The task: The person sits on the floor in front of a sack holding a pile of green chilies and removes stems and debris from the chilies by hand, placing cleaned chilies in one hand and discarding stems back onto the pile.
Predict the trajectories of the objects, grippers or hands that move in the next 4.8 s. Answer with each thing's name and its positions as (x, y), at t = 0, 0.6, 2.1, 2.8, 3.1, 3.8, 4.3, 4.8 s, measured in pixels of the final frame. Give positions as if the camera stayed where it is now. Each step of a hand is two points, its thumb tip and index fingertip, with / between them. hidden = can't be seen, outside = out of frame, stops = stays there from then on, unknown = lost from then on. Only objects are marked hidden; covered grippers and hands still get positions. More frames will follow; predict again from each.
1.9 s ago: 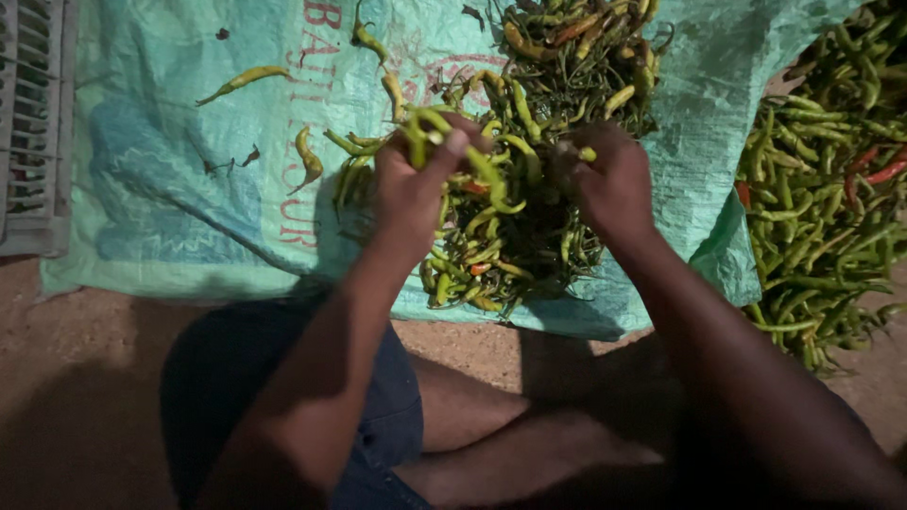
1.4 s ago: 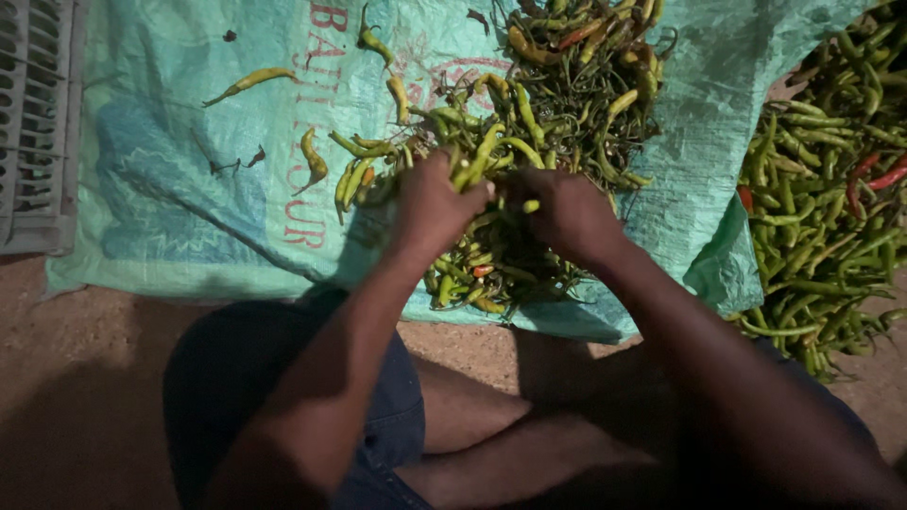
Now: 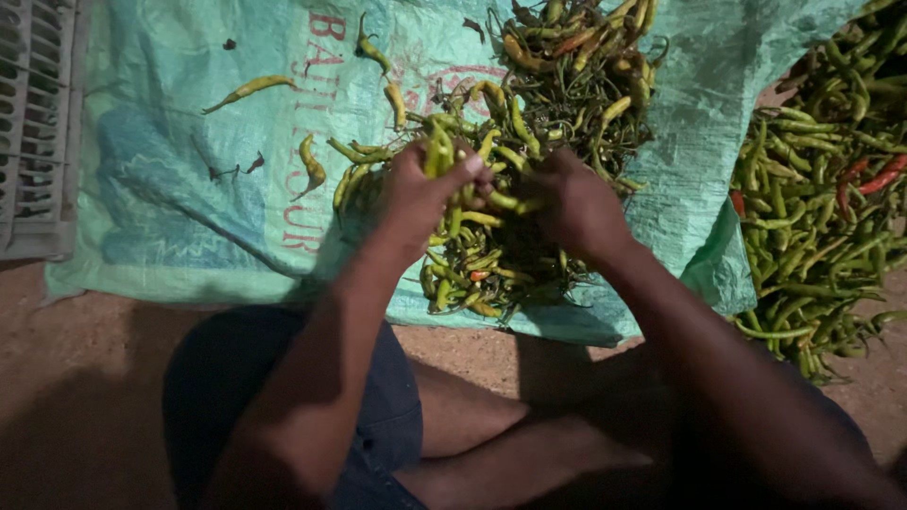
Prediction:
bunch of green chilies: (446, 167) (461, 165) (473, 180) (488, 202) (472, 173) (433, 169) (432, 163) (475, 192)
light green chili: hidden (553, 179) (528, 198) (567, 172) (590, 165) hidden hidden (567, 180)
left hand: (473, 160)/(469, 157) (492, 180)/(481, 166) (505, 195)/(500, 187) (521, 221)/(505, 201) (497, 186)/(482, 182) (450, 162)/(449, 150) (455, 154)/(455, 151) (504, 216)/(488, 189)
right hand: (541, 212)/(517, 182) (527, 197)/(535, 208) (511, 215)/(512, 211) (529, 187)/(533, 187) (554, 160)/(577, 166) (534, 245)/(502, 218) (498, 247)/(492, 217) (524, 188)/(519, 194)

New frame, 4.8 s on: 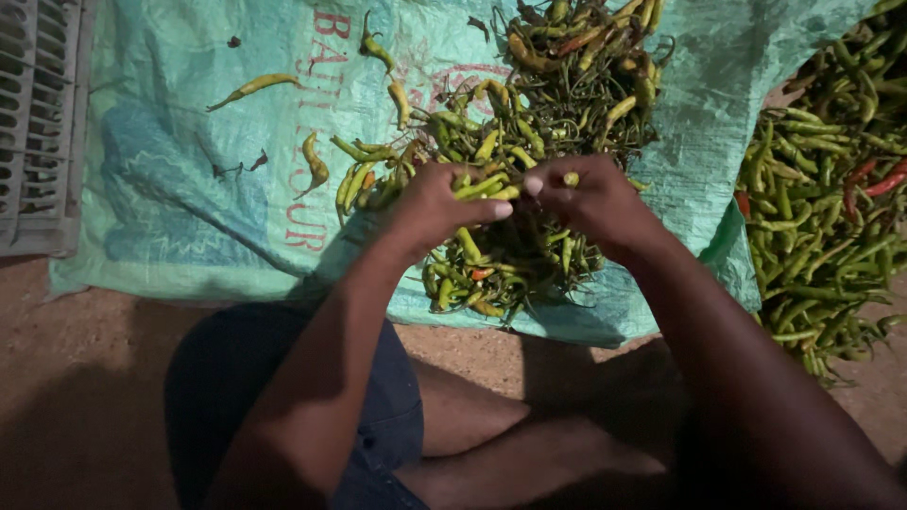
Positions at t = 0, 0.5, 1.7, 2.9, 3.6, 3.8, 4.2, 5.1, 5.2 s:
bunch of green chilies: (479, 191) (473, 169) (487, 187) (442, 160) (431, 157) (440, 161) (462, 171) stops
light green chili: (571, 180) (567, 182) (538, 207) (533, 216) (685, 118) (549, 206) (609, 152) (582, 169) (555, 194)
long dark green chili: hidden hidden hidden hidden (633, 59) (627, 88) stops
left hand: (507, 216)/(491, 188) (480, 186)/(462, 174) (501, 210)/(494, 179) (466, 160)/(466, 152) (458, 153)/(456, 144) (463, 160)/(463, 153) (489, 185)/(486, 165) (496, 187)/(487, 169) (484, 180)/(480, 163)
right hand: (528, 188)/(522, 193) (538, 184)/(563, 181) (546, 202)/(539, 189) (515, 228)/(511, 204) (628, 116)/(649, 90) (538, 205)/(540, 184) (553, 169)/(561, 171) (546, 179)/(544, 178) (543, 198)/(543, 188)

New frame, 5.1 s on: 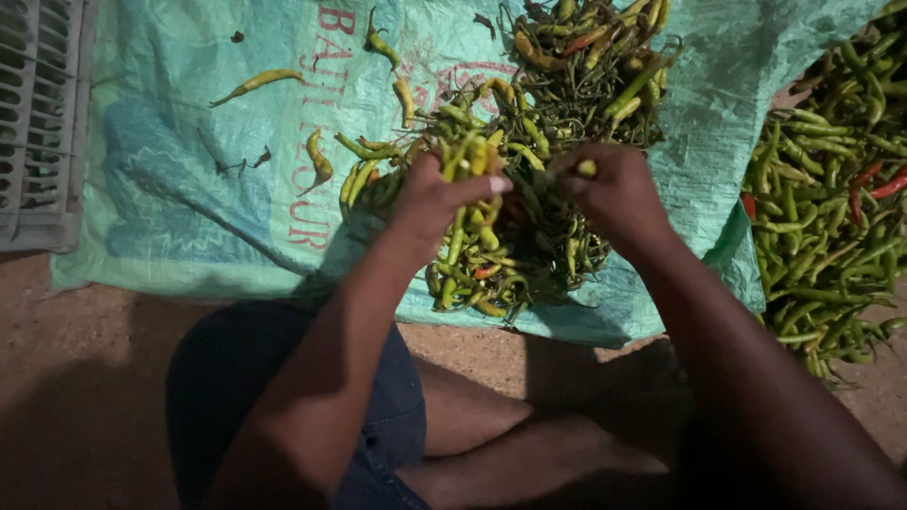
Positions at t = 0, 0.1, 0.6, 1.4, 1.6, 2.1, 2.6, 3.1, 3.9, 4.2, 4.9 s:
bunch of green chilies: (469, 170) (463, 168) (480, 178) (488, 194) (487, 193) (473, 175) (476, 179) (477, 184) (456, 176) (457, 173) (471, 188)
light green chili: (587, 169) (559, 194) (555, 189) (570, 178) (539, 211) (530, 220) (564, 173) (573, 171) (558, 175) (550, 193) (544, 203)
left hand: (501, 186)/(492, 168) (489, 179)/(485, 162) (509, 196)/(500, 176) (519, 215)/(508, 186) (510, 214)/(500, 194) (499, 186)/(488, 177) (504, 193)/(497, 187) (503, 201)/(502, 192) (477, 167)/(476, 152) (476, 167)/(479, 157) (499, 181)/(487, 164)
right hand: (550, 178)/(548, 178) (546, 198)/(547, 187) (525, 207)/(524, 206) (528, 188)/(530, 193) (544, 199)/(532, 195) (526, 224)/(522, 207) (533, 186)/(529, 195) (535, 189)/(534, 189) (537, 202)/(526, 178) (541, 210)/(538, 191) (511, 226)/(525, 200)

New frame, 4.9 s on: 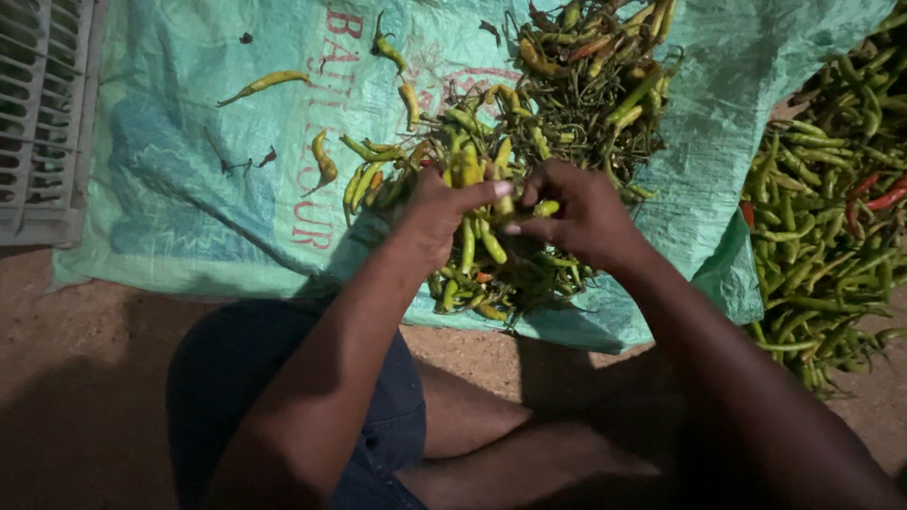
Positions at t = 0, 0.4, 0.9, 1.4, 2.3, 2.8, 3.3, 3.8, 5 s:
bunch of green chilies: (473, 191) (466, 188) (466, 187) (466, 185) (439, 173) (479, 198) (487, 209) (466, 185) (483, 205)
light green chili: (546, 208) (540, 209) (547, 198) (535, 204) (515, 246) (584, 184) (567, 195) hidden (569, 180)
small red chili: hidden hidden hidden hidden hidden (525, 197) (521, 207) (486, 167) (504, 191)
left hand: (501, 186)/(490, 169) (481, 174)/(473, 148) (479, 173)/(475, 148) (477, 170)/(470, 149) (452, 144)/(449, 133) (506, 203)/(501, 186) (512, 224)/(498, 200) (478, 192)/(491, 164) (511, 217)/(499, 197)
right hand: (512, 229)/(527, 205) (513, 227)/(515, 222) (515, 216)/(520, 212) (518, 220)/(517, 207) (493, 261)/(492, 237) (542, 189)/(539, 184) (550, 185)/(551, 183) (552, 265)/(558, 253) (542, 192)/(545, 190)

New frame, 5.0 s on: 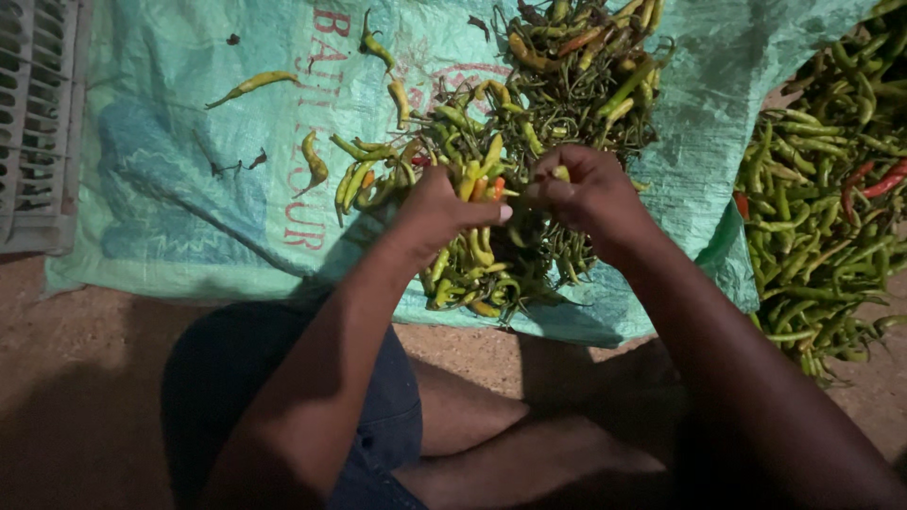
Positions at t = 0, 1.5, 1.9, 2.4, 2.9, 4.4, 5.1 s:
bunch of green chilies: (476, 201) (459, 182) (454, 183) (454, 183) (456, 183) (482, 196) (485, 195)
light green chili: (561, 174) (614, 151) (689, 103) (572, 198) (613, 139) (564, 181) (576, 174)
small red chili: (497, 187) (472, 162) (467, 156) (464, 152) (466, 153) (500, 179) (501, 185)
left hand: (504, 212)/(492, 193) (477, 183)/(484, 163) (474, 177)/(480, 160) (472, 170)/(476, 156) (476, 171)/(478, 157) (509, 205)/(494, 173) (518, 210)/(498, 165)
right hand: (534, 187)/(538, 185) (611, 163)/(627, 120) (671, 117)/(664, 86) (565, 208)/(565, 186) (591, 155)/(589, 155) (531, 188)/(536, 189) (536, 187)/(544, 200)

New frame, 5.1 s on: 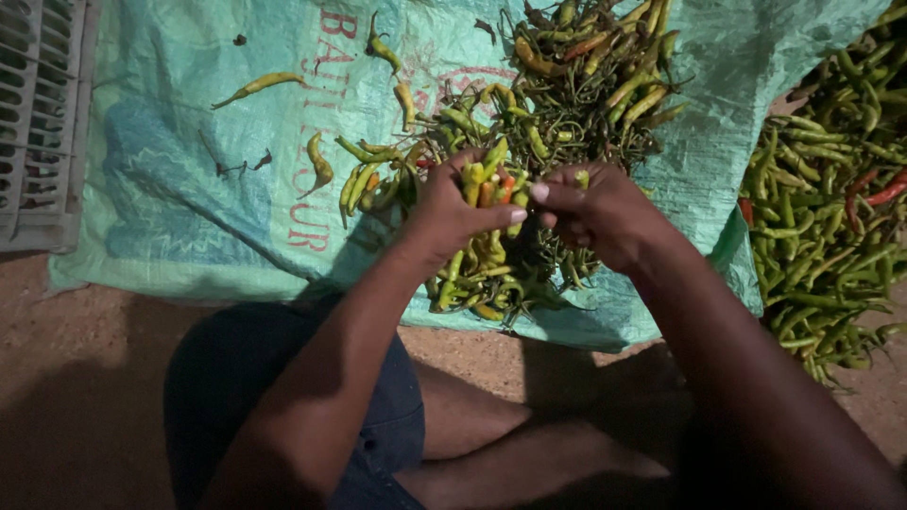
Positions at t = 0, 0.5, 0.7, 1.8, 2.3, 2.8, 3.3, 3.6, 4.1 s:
bunch of green chilies: (489, 198) (501, 200) (495, 189) (466, 194) (469, 190) (467, 184) (468, 181) (475, 187) (479, 191)
light green chili: (581, 178) (571, 187) (572, 185) (583, 171) (550, 181) (590, 157) (562, 157) (553, 181) (505, 182)
small red chili: (506, 188) (522, 207) (510, 188) (465, 160) (456, 155) (445, 154) (436, 144) (461, 157) (473, 158)
left hand: (522, 214)/(503, 168) (522, 230)/(504, 181) (520, 213)/(494, 166) (481, 177)/(489, 166) (473, 174)/(488, 153) (463, 176)/(477, 152) (451, 156)/(473, 141) (478, 176)/(486, 161) (487, 170)/(493, 163)
right hand: (541, 191)/(549, 205) (531, 206)/(537, 210) (546, 192)/(557, 178) (539, 192)/(551, 179) (534, 191)/(532, 193) (565, 158)/(563, 160) (557, 170)/(548, 149) (548, 166)/(563, 154) (524, 197)/(540, 188)

